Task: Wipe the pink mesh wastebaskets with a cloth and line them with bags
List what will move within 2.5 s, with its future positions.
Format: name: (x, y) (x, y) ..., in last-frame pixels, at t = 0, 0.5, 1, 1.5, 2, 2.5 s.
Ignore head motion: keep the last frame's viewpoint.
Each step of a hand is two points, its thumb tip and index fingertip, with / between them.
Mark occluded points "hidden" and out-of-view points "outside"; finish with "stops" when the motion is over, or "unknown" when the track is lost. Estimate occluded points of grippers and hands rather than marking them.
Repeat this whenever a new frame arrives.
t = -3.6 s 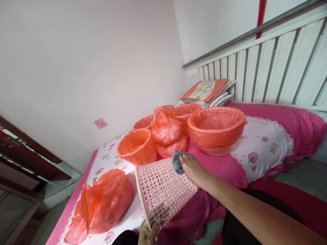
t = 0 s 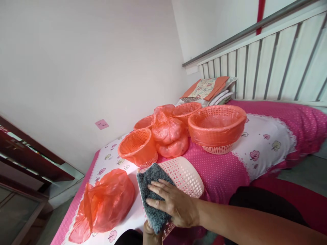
pale pink mesh wastebasket: (170, 191) (168, 191) (165, 188) (164, 188) (168, 185) (167, 184)
gray fluffy cloth: (154, 195) (170, 181) (182, 160) (180, 163) (154, 189) (160, 186)
left hand: (166, 214)/(167, 212) (166, 211)/(165, 208) (170, 216)/(166, 213) (169, 208)/(166, 204) (174, 214)/(171, 214) (164, 201)/(163, 200)
right hand: (162, 221)/(146, 203) (179, 197)/(164, 185) (189, 171)/(178, 159) (183, 174)/(171, 161) (161, 213)/(147, 197) (169, 206)/(158, 196)

